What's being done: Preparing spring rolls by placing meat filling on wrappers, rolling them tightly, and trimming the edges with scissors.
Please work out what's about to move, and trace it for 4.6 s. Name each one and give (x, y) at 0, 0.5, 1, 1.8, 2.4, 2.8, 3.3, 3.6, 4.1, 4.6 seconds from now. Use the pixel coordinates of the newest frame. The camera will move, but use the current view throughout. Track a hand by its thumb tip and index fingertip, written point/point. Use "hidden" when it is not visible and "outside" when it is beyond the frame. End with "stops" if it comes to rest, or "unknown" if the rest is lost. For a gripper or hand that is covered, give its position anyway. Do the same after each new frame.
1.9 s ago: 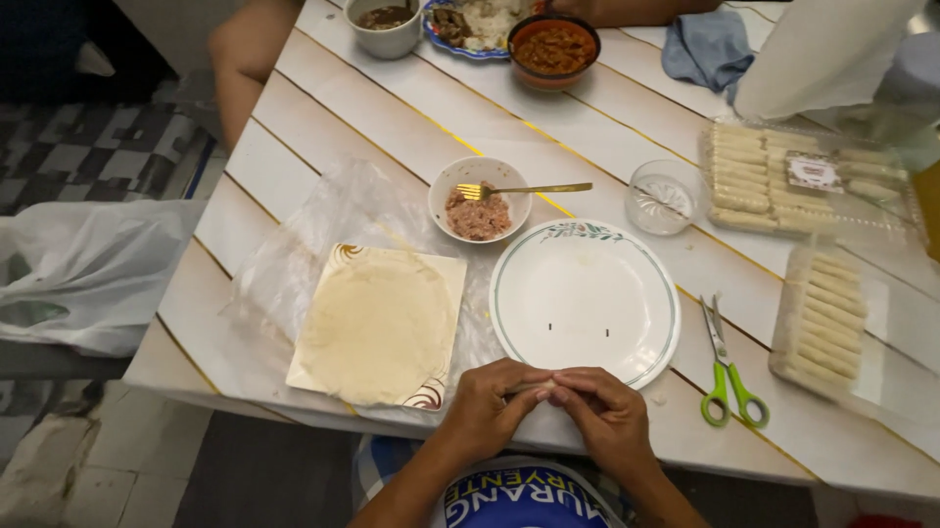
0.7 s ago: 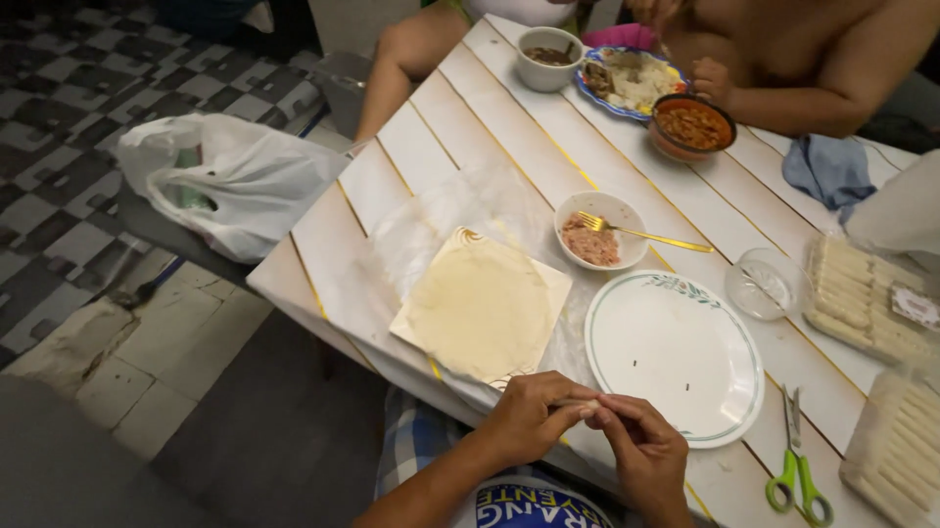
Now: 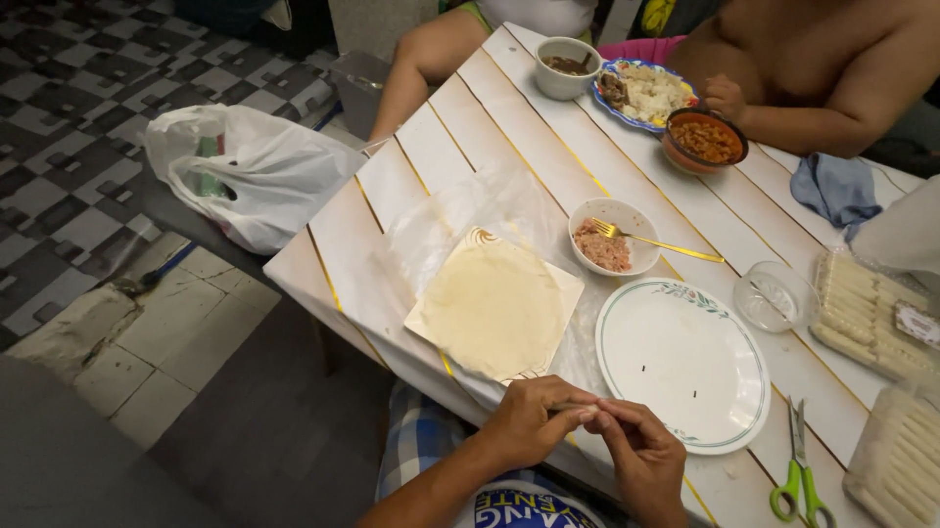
pale spring roll: (582, 406) (618, 370) (626, 360) (641, 363) (647, 372) (651, 375) (654, 380) (650, 378) (650, 381) (641, 386)
left hand: (590, 414)/(598, 402) (629, 378)/(637, 366) (638, 365)/(647, 357) (642, 367)/(650, 353) (654, 379)/(662, 359) (650, 381)/(662, 368) (648, 385)/(661, 371) (643, 389)/(643, 348) (653, 390)/(649, 356) (649, 389)/(647, 374)
right hand: (600, 419)/(598, 405) (636, 383)/(637, 371) (638, 373)/(641, 359) (644, 391)/(670, 350) (662, 382)/(667, 370) (663, 388)/(669, 376) (656, 392)/(664, 369) (663, 390)/(669, 378) (659, 394)/(665, 381) (651, 402)/(656, 393)

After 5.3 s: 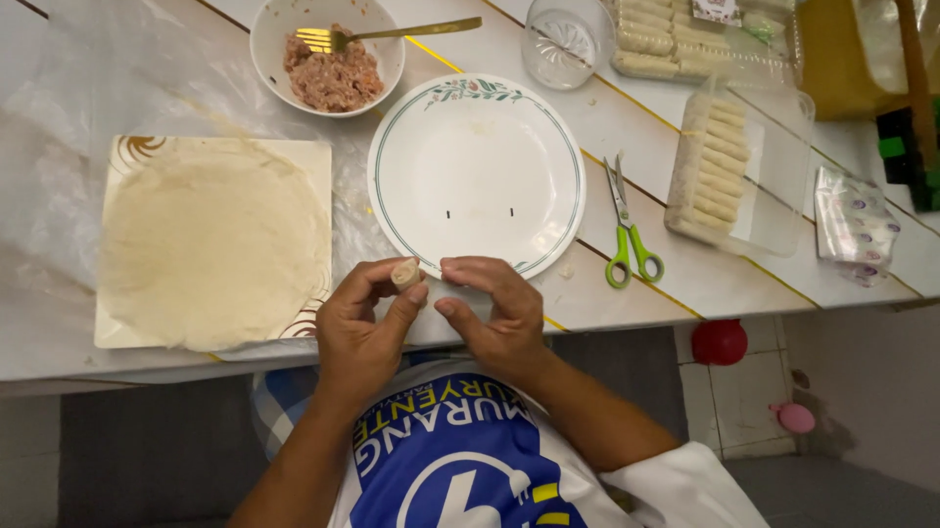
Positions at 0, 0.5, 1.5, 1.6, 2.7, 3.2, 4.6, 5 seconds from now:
pale spring roll: (407, 276) (422, 287) (423, 285) (421, 286) (437, 314) (431, 304) (408, 281) (413, 277)
left hand: (426, 287)/(412, 261) (438, 292)/(429, 266) (432, 291)/(429, 271) (443, 301)/(433, 274) (449, 306)/(449, 279) (436, 294)/(439, 271) (399, 270)/(408, 246) (404, 268)/(410, 242)
right hand: (436, 302)/(446, 272) (426, 299)/(428, 282) (423, 293)/(421, 283) (424, 305)/(429, 269) (449, 275)/(436, 261) (443, 285)/(436, 261) (564, 69)/(569, 77) (520, 229)/(514, 155)

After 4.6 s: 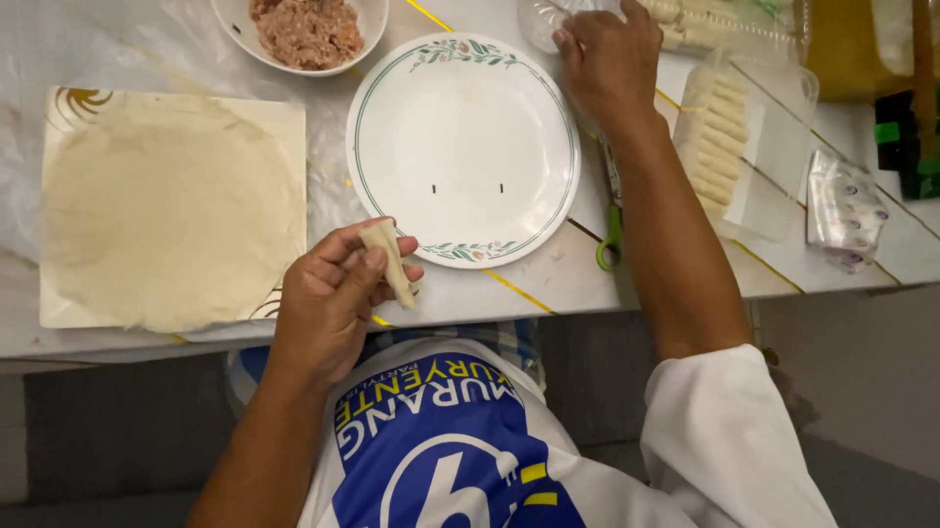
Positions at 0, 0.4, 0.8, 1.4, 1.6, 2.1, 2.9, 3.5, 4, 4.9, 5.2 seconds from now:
pale spring roll: (392, 263) (397, 259) (390, 265) (391, 273) (394, 267) (413, 282) (427, 304) (433, 302) (440, 298) (427, 301) (428, 305)
left hand: (382, 251)/(392, 224) (388, 249)/(394, 220) (380, 254)/(382, 221) (376, 262)/(373, 229) (384, 265)/(378, 231) (401, 290)/(389, 264) (421, 311)/(418, 287) (431, 316)/(433, 293) stops
right hand: (564, 33)/(569, 43) (516, 211)/(512, 129) (413, 338)/(395, 224) (401, 336)/(382, 233) (418, 348)/(434, 226) (408, 301)/(415, 268) (424, 338)/(427, 245) (432, 315)/(435, 291) (438, 316)/(451, 257) (447, 291)/(439, 281) (443, 288)/(439, 289)

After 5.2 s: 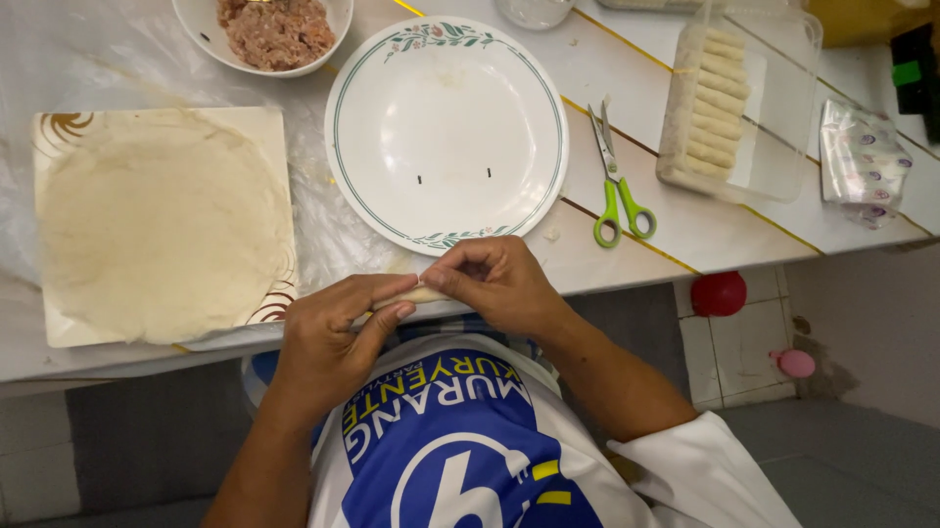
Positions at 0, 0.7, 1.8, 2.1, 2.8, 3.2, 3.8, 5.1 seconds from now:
pale spring roll: (410, 296) (409, 301) (427, 304) (423, 306) (367, 314) (369, 311) (370, 307) (388, 279)
left hand: (410, 301)/(417, 280) (410, 306)/(416, 286) (415, 312)/(429, 294) (423, 310)/(433, 290) (364, 320)/(373, 291) (344, 330)/(353, 300) (349, 329)/(354, 299) (373, 292)/(382, 266)
right hand: (425, 278)/(422, 279) (425, 312)/(424, 283) (425, 312)/(428, 290) (426, 312)/(430, 298) (393, 310)/(387, 292) (374, 315)/(368, 298) (387, 320)/(393, 239) (386, 290)/(378, 260)

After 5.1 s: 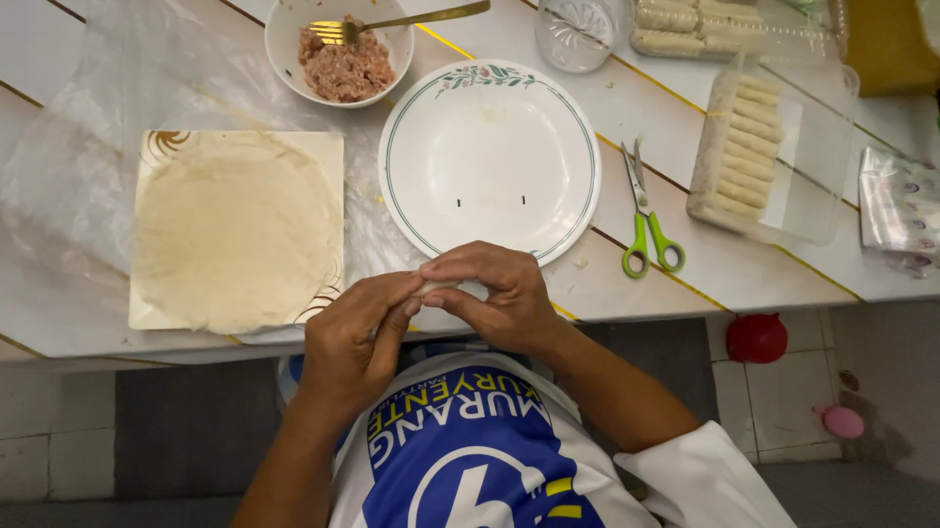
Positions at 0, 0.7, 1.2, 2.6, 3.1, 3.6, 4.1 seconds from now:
pale spring roll: (429, 289) (418, 285) (422, 283) (420, 272) (414, 267) (435, 263) (438, 270)
left hand: (415, 300)/(424, 277) (414, 298)/(407, 263) (419, 296)/(409, 262) (417, 275)/(400, 248) (417, 270)/(408, 247) (444, 268)/(435, 227) (444, 276)/(435, 243)
right hand: (426, 299)/(421, 271) (433, 287)/(436, 270) (430, 287)/(438, 267) (440, 289)/(445, 264) (457, 318)/(467, 276) (623, 270)/(635, 255) (651, 274)/(660, 265)

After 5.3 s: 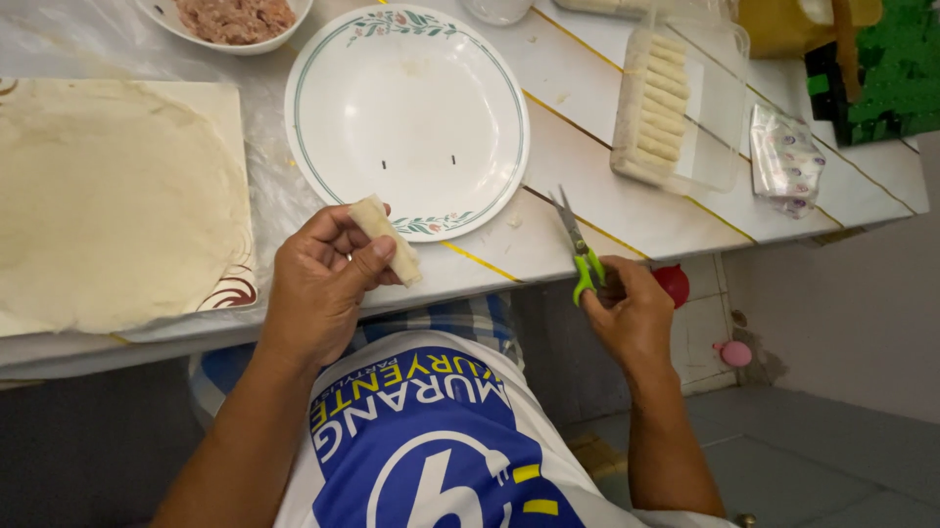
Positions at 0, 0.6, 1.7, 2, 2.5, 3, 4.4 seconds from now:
pale spring roll: (386, 241) (405, 236) (398, 231) (398, 233) (402, 239) (416, 251) (421, 266)
green-handled scissors: (580, 249) (475, 309) (447, 299) (444, 298) (464, 295) (454, 296) (446, 298)
left hand: (390, 243)/(383, 209) (411, 240)/(407, 210) (406, 230)/(397, 207) (404, 231)/(397, 210) (407, 236)/(402, 212) (421, 252)/(417, 224) (427, 266)/(421, 241)
right hand: (587, 290)/(600, 261) (484, 381)/(468, 328) (458, 364)/(446, 314) (459, 363)/(446, 314) (469, 360)/(453, 305) (462, 361)/(444, 306) (453, 358)/(437, 313)

